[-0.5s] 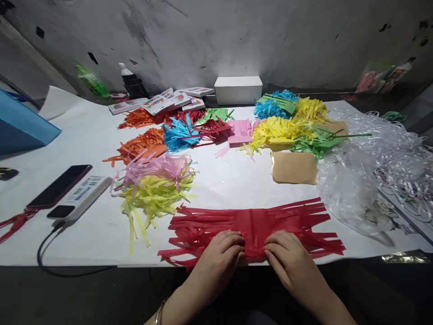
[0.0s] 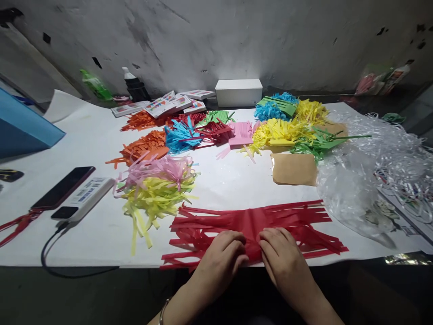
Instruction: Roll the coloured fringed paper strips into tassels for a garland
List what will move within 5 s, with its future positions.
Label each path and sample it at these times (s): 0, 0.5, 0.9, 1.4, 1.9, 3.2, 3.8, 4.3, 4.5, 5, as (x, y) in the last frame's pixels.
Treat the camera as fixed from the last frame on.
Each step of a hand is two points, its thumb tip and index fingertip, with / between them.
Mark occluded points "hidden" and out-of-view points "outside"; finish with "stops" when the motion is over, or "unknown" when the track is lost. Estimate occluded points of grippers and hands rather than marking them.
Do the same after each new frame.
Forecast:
red fringed paper sheet: (252, 237) (251, 224) (248, 222) (252, 222) (249, 220) (246, 226) (251, 232) (249, 231) (247, 231) (253, 233)
left hand: (244, 250)/(247, 250) (236, 216)/(236, 225) (235, 213)/(235, 221) (236, 212)/(236, 221) (240, 223)/(245, 218) (239, 231)/(243, 234) (238, 235)/(238, 241) (240, 234)/(242, 237) (242, 234)/(244, 239) (243, 235)/(244, 241)
right hand: (265, 248)/(253, 244) (266, 217)/(265, 226) (260, 234)/(261, 241) (299, 235)/(289, 223) (261, 230)/(248, 222) (253, 231)/(251, 238) (267, 236)/(264, 243) (257, 236)/(254, 244) (253, 235)/(250, 242) (271, 237)/(263, 241)

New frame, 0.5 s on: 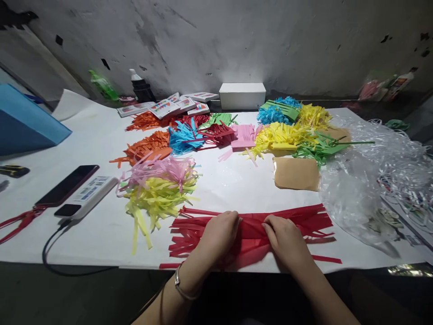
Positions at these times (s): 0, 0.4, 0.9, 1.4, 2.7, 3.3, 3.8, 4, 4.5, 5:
red fringed paper sheet: (252, 227) (249, 226) (253, 226) (251, 224) (247, 230) (251, 236) (250, 235) (248, 235) (254, 238) (255, 236)
left hand: (237, 220)/(236, 229) (236, 216)/(236, 225) (237, 215)/(237, 225) (241, 227)/(246, 221) (240, 235)/(244, 238) (238, 239)/(239, 244) (241, 238)/(243, 241) (242, 237)/(245, 243) (244, 239)/(245, 245) (251, 243)/(247, 248)
right hand: (267, 221)/(266, 230) (262, 239)/(262, 246) (301, 241)/(291, 229) (262, 235)/(250, 226) (254, 236)/(252, 243) (268, 241)/(265, 248) (258, 241)/(255, 249) (254, 239)/(251, 247) (272, 242)/(264, 246) (267, 244)/(258, 247)

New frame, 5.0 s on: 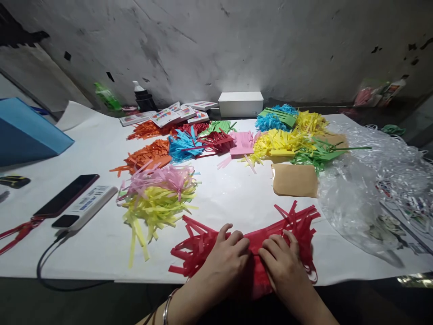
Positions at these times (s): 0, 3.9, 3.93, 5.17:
red fringed paper sheet: (254, 246) (340, 290) (333, 289) (277, 278)
left hand: (250, 253)/(247, 259) (353, 258)/(343, 257) (353, 265)/(341, 261) (281, 272)/(279, 276)
right hand: (267, 254)/(258, 258) (392, 302)/(363, 292) (392, 302)/(363, 292) (288, 279)/(277, 280)

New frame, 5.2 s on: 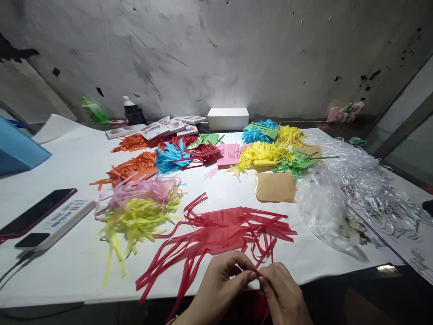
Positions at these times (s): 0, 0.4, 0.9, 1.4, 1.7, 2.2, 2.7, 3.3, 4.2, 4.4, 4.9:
red fringed paper sheet: (258, 284) (257, 285) (248, 284) (164, 191) (130, 190) stops
red fringed paper sheet: (222, 230) (222, 230) (222, 230) (222, 230) (222, 232) (229, 254) (224, 249) (224, 263) (226, 282) (222, 286) (226, 275)
left hand: (256, 273)/(255, 277) (244, 277)/(253, 280) (225, 282)/(232, 286) (126, 204)/(119, 192) (218, 259)/(222, 239) (214, 271)/(221, 276) (204, 244)/(209, 250) (219, 264)/(221, 268) (222, 286)/(220, 289) (219, 284)/(220, 292) (215, 280)/(224, 284)
right hand: (263, 280)/(254, 282) (259, 281)/(252, 286) (249, 282)/(243, 289) unknown

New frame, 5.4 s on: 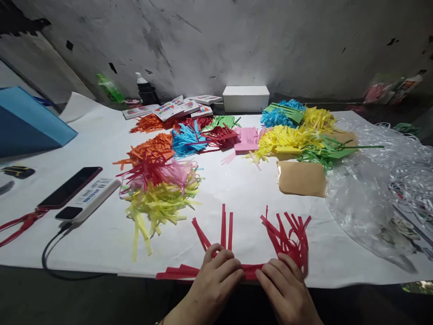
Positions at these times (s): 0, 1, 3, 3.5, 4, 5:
red fringed paper sheet: (250, 272) (255, 280) hidden hidden outside outside
right hand: (271, 283)/(256, 275) (271, 282)/(262, 284) unknown

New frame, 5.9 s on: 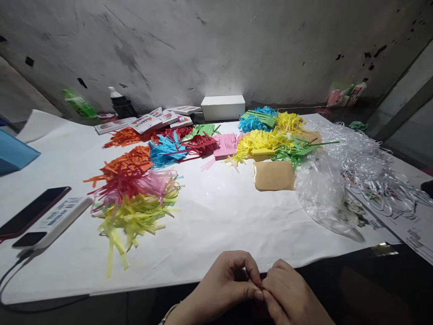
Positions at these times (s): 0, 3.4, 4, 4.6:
red fringed paper sheet: (262, 294) (109, 192) stops
stack of dark red fringed paper: (200, 145) (168, 165) (199, 185) (199, 185)
blue fringed paper sheets: (167, 151) (184, 198) (217, 239) (218, 243)
left hand: (268, 301)/(256, 290) (197, 165)/(203, 155) (225, 210)/(227, 215) (226, 213)/(232, 216)

